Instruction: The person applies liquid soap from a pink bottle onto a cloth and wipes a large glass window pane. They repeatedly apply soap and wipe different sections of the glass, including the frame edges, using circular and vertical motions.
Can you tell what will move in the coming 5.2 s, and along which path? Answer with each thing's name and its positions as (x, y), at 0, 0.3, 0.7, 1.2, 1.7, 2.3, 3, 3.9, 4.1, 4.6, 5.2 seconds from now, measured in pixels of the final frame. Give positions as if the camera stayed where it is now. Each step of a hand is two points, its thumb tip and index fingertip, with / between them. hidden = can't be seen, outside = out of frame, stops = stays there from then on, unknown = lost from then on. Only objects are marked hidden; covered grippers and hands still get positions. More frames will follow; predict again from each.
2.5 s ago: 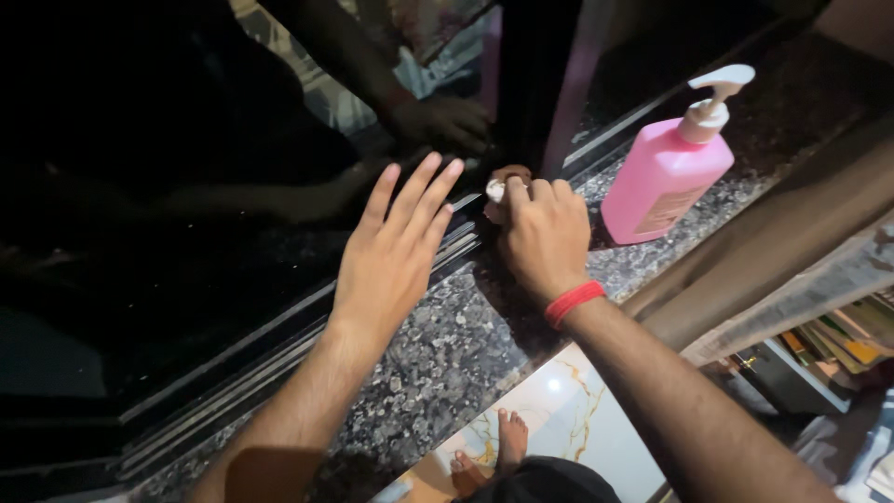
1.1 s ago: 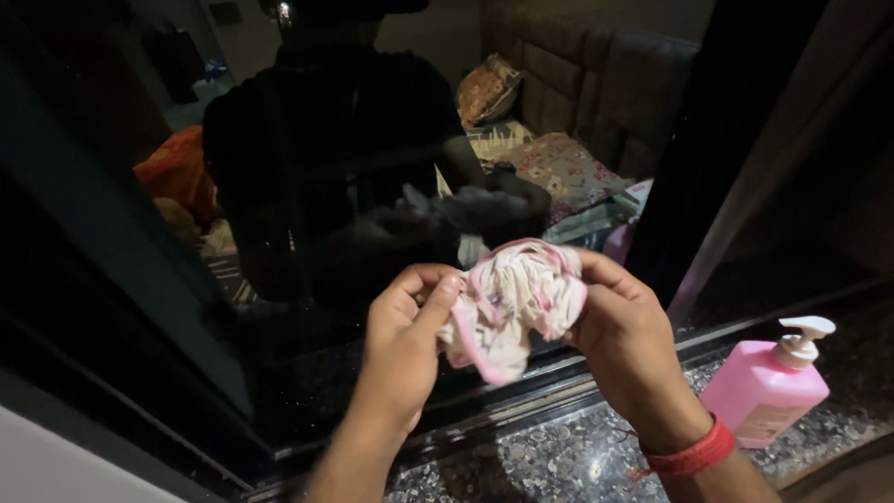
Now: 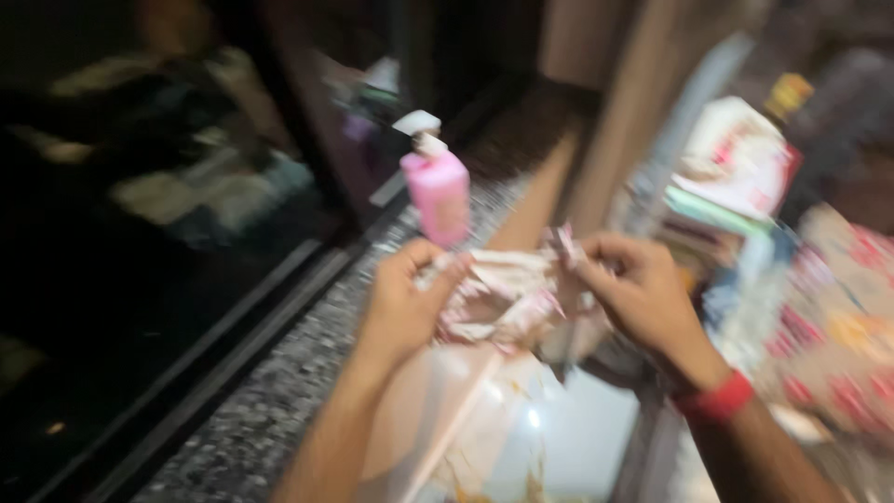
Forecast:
white floral cloth with pink edges: (500, 293) (626, 294) (638, 323) (628, 318) (635, 366) (591, 349) (640, 322) (642, 362) (629, 362) (627, 354) (636, 334)
left hand: (473, 263)/(468, 279) (559, 285)/(557, 280) (598, 307)/(597, 303) (596, 335)/(591, 327) (574, 287)/(568, 309) (592, 274)/(582, 288) (483, 239)/(548, 257) (543, 314)/(528, 292) (535, 309)/(515, 279) (530, 337)/(532, 306) (522, 272)/(518, 273)
right hand: (576, 264)/(566, 265) (702, 308)/(699, 283) (684, 331)/(684, 328) (676, 368)/(679, 368) (700, 344)/(703, 357) (643, 346)/(639, 338) (796, 301)/(745, 297) (798, 355)/(780, 359) (790, 360)/(781, 366) (770, 380)/(767, 350) (781, 369)/(793, 367)

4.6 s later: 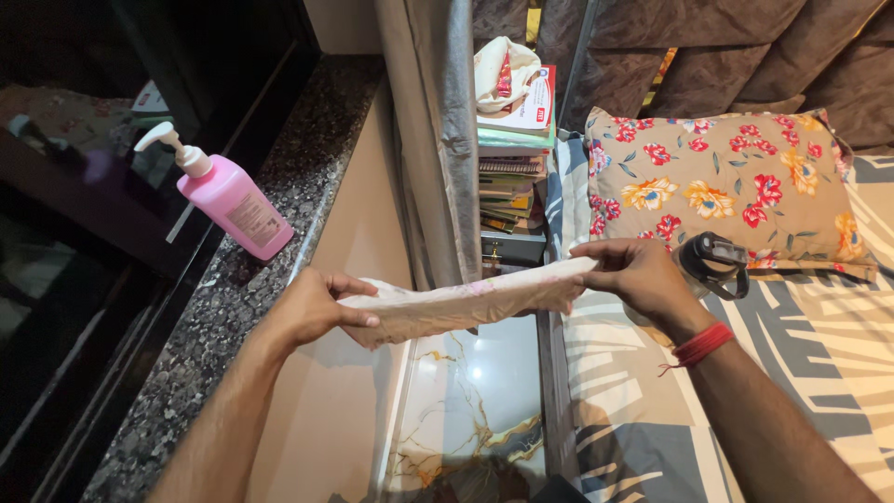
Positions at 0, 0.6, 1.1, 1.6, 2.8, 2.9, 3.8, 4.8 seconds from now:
white floral cloth with pink edges: (468, 303) (469, 282) (469, 240) (335, 274) outside outside (53, 218) (33, 224)
left hand: (374, 323)/(372, 292) (345, 262)/(345, 264) (416, 242)/(412, 251) (327, 259)/(344, 235) outside outside outside outside
right hand: (582, 280)/(575, 254) (587, 267)/(597, 262) (506, 237)/(525, 252) (366, 227)/(350, 202) outside outside/(22, 140) (29, 111)/(39, 156) (7, 110)/(42, 108)

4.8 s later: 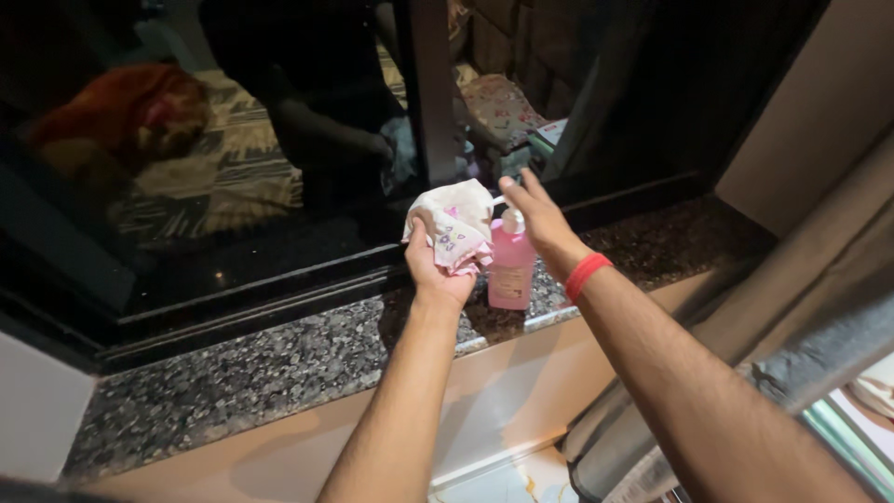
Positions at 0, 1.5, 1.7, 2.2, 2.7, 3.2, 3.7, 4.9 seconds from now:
white floral cloth with pink edges: (454, 224) outside outside outside outside outside outside hidden
left hand: (414, 215)/(444, 195) outside outside outside unknown
right hand: (508, 180)/(521, 173) outside outside outside outside outside outside unknown

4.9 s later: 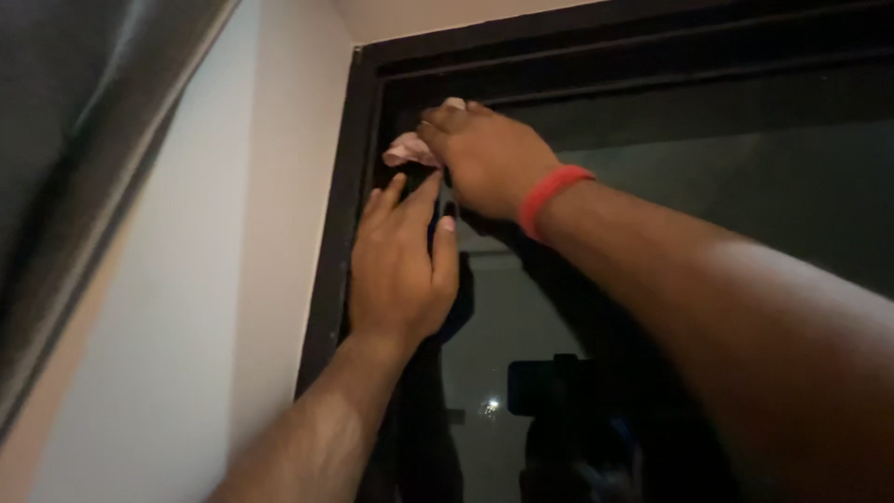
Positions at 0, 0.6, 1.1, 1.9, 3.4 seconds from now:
white floral cloth with pink edges: (425, 137) (747, 94) (828, 85) (723, 168) (518, 262)
left hand: (445, 222)/(424, 162) (434, 233)/(428, 202) (436, 245)/(426, 201) (436, 246)/(419, 190) (529, 299)/(507, 250)
right hand: (452, 176)/(422, 126) (754, 120)/(732, 81) (831, 123)/(861, 85) (678, 204)/(697, 159) (456, 344)/(468, 264)

